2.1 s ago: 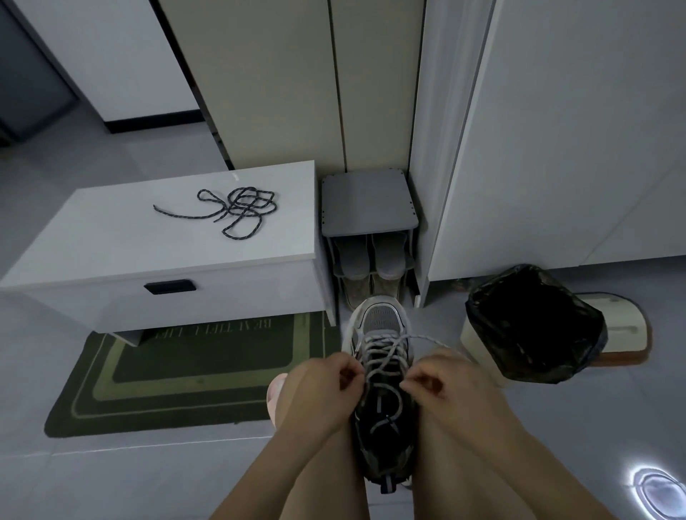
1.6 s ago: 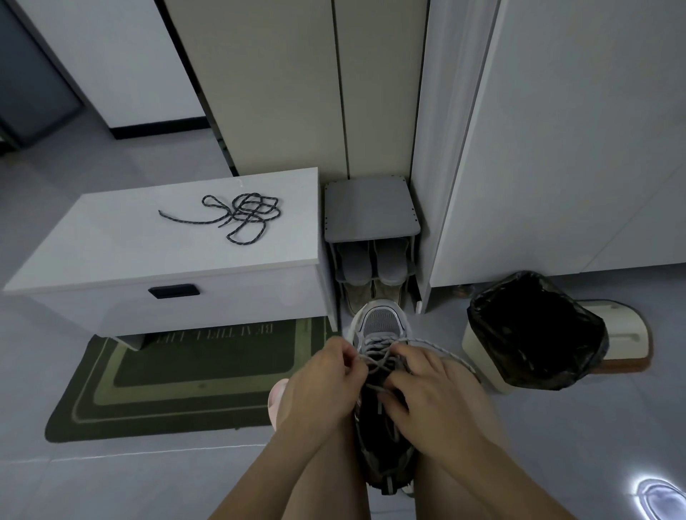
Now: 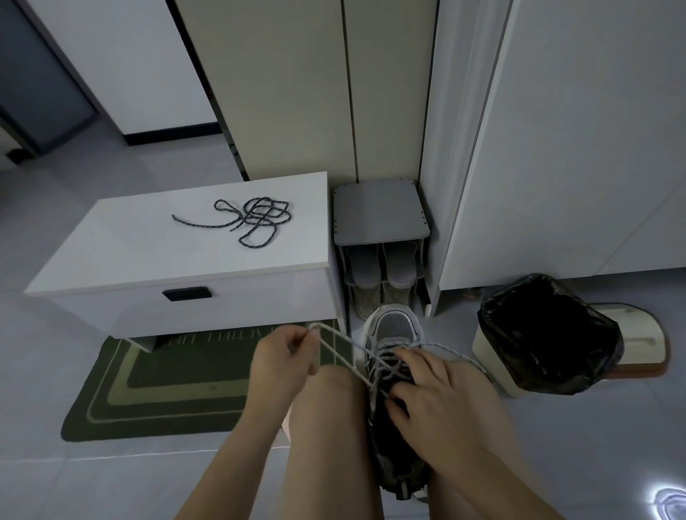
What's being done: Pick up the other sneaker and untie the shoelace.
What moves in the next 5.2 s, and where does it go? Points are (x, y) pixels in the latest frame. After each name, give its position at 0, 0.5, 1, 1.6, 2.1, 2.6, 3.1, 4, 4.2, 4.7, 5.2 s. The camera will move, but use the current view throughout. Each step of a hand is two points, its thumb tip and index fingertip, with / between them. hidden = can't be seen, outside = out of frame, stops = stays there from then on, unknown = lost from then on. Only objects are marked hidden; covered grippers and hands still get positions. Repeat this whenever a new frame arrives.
light grey shoelace: (367, 360) (371, 355) (378, 364) (370, 363) (379, 361) (390, 360) (399, 362) (403, 360) (408, 348) (409, 342) (401, 347)
left hand: (314, 330)/(319, 341) (338, 351)/(341, 370) (351, 368)/(356, 366) (308, 364)/(315, 368) (362, 383)/(362, 391) (341, 375)/(338, 373) (379, 358)/(374, 362) (398, 371)/(391, 363) (407, 363)/(410, 359) (418, 351)/(413, 369) (405, 304)/(406, 323)
right hand: (390, 406)/(396, 409) (388, 403)/(396, 408) (391, 402)/(397, 410) (383, 395)/(390, 399) (386, 395)/(388, 398) (423, 374)/(422, 381) (420, 377)/(420, 379) (415, 368)/(419, 369) (421, 323)/(424, 329) (427, 350)/(420, 350) (405, 363)/(407, 364)

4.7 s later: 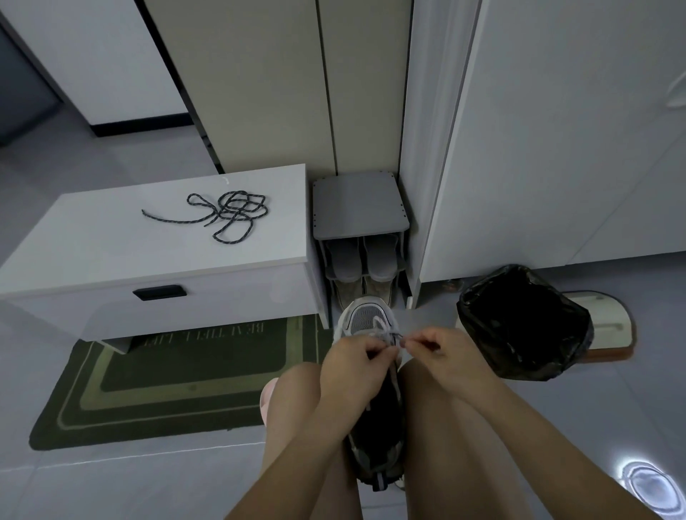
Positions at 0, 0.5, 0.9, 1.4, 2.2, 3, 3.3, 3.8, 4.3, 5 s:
light grey shoelace: (387, 337) (378, 342) (396, 315) (382, 330) (381, 350) (378, 350) (365, 350) (373, 355) (367, 354) (365, 358)
left hand: (396, 345)/(391, 364) (381, 298)/(382, 318) (400, 354)/(399, 354) (391, 311)/(392, 321) (366, 361)/(367, 360) (361, 360)/(352, 363) (352, 350)/(344, 359) (355, 356)/(351, 354) (337, 342)/(343, 357) (349, 366)/(349, 369)
right hand: (404, 344)/(398, 345) (383, 357)/(385, 359) (411, 271)/(412, 279) (385, 358)/(385, 355) (396, 354)/(421, 373) (405, 326)/(419, 333) (377, 361)/(370, 343) (396, 359)/(406, 362) (396, 360)/(405, 360) (393, 368)/(397, 367)

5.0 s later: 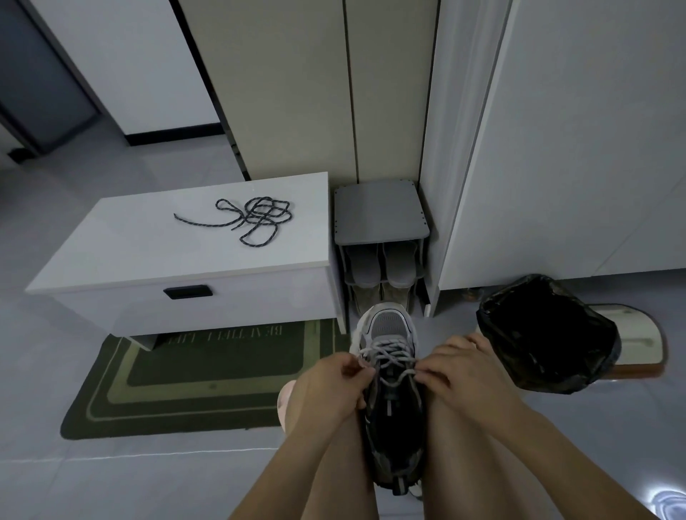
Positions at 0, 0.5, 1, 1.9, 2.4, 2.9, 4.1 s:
light grey shoelace: (387, 359) (378, 352) (382, 357) (367, 352) (391, 354) stops
left hand: (371, 367)/(370, 369) (333, 329)/(327, 326) (356, 376)/(366, 373) (309, 350)/(318, 353) (365, 366)/(375, 337) (371, 375)/(372, 373) (386, 376)/(373, 360)
right hand: (415, 370)/(418, 370) (400, 367)/(405, 369) (409, 369)/(406, 371) (382, 370)/(386, 377) (416, 369)/(422, 379) (416, 345)/(426, 358) (415, 341)/(420, 347)

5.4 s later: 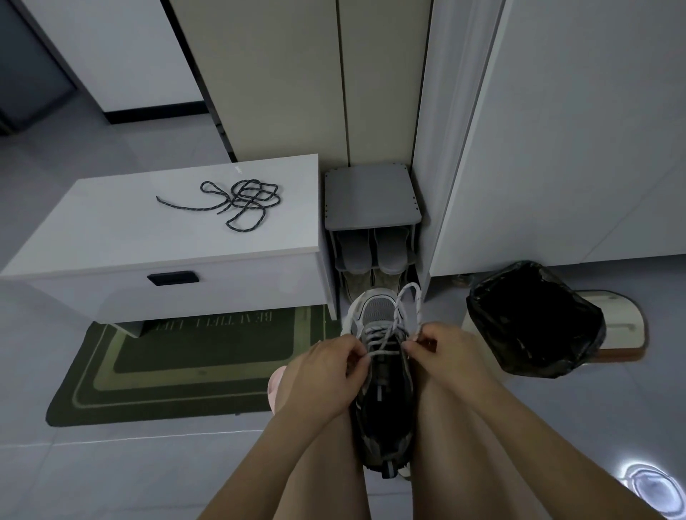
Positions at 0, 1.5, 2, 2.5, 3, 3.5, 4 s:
light grey shoelace: (392, 332) (383, 337) (393, 340) (379, 338) (373, 338) (374, 335) (364, 334)
left hand: (367, 357)/(360, 356) (368, 345)/(363, 345) (372, 344)/(366, 344) (366, 313)/(361, 316) (354, 337)/(348, 344) (363, 351)/(366, 351) (301, 332)/(318, 323)
right hand: (402, 340)/(410, 345) (392, 323)/(383, 315) (415, 344)/(429, 341) (392, 343)/(397, 339) stops

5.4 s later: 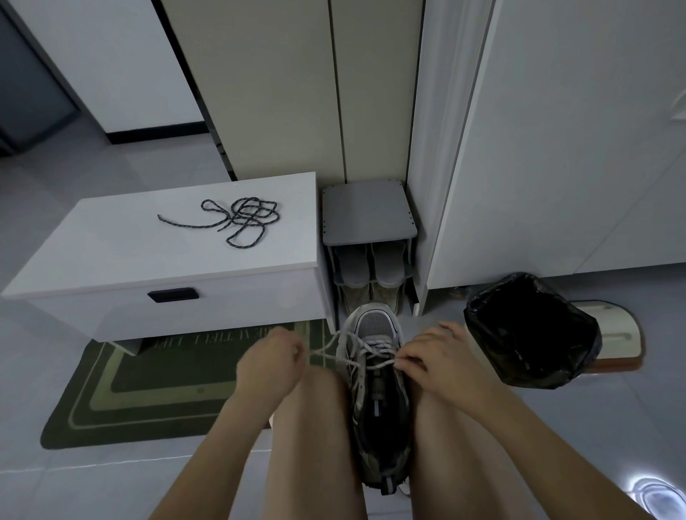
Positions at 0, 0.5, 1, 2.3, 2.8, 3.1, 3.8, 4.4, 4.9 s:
light grey shoelace: (361, 350) (361, 351) (372, 351) (371, 351) (376, 350) (376, 350) (377, 347) (378, 346) (379, 341)
left hand: (305, 346)/(305, 346) (302, 337)/(308, 342) (352, 364)/(356, 363) (349, 356)/(350, 339) (368, 364)/(358, 370) (373, 363)/(365, 354) (361, 363)/(354, 366) (360, 356)/(352, 361) (353, 353)/(350, 356)
right hand: (391, 356)/(392, 353) (396, 355)/(393, 350) (396, 358)/(398, 358) (406, 341)/(396, 341) (390, 353)/(393, 354) (388, 347)/(390, 350) (388, 337)/(398, 343) (391, 337)/(403, 347) (387, 341)/(407, 356)

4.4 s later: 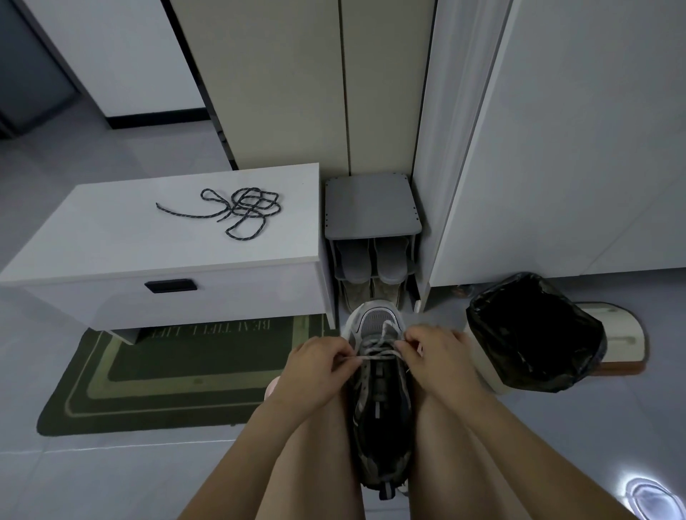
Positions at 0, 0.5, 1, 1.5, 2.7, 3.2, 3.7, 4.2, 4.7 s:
light grey shoelace: (379, 346) (381, 340) (390, 341) (399, 329) (383, 349) (382, 348) (401, 338) (380, 346) (382, 346)
left hand: (360, 356)/(352, 360) (353, 353)/(350, 355) (355, 355)/(354, 357) (359, 359)/(359, 361) (363, 357)/(365, 356) (361, 361)/(365, 361) (361, 360)/(363, 354) (359, 344)/(357, 344) (369, 344)/(361, 341)
right hand: (393, 337)/(405, 348) (389, 341)/(409, 357) (400, 326)/(424, 346) (448, 265)/(452, 283) (404, 335)/(406, 343) (395, 346)/(407, 361) (449, 292)/(450, 307) (405, 355)/(407, 351) (400, 351)/(398, 349)

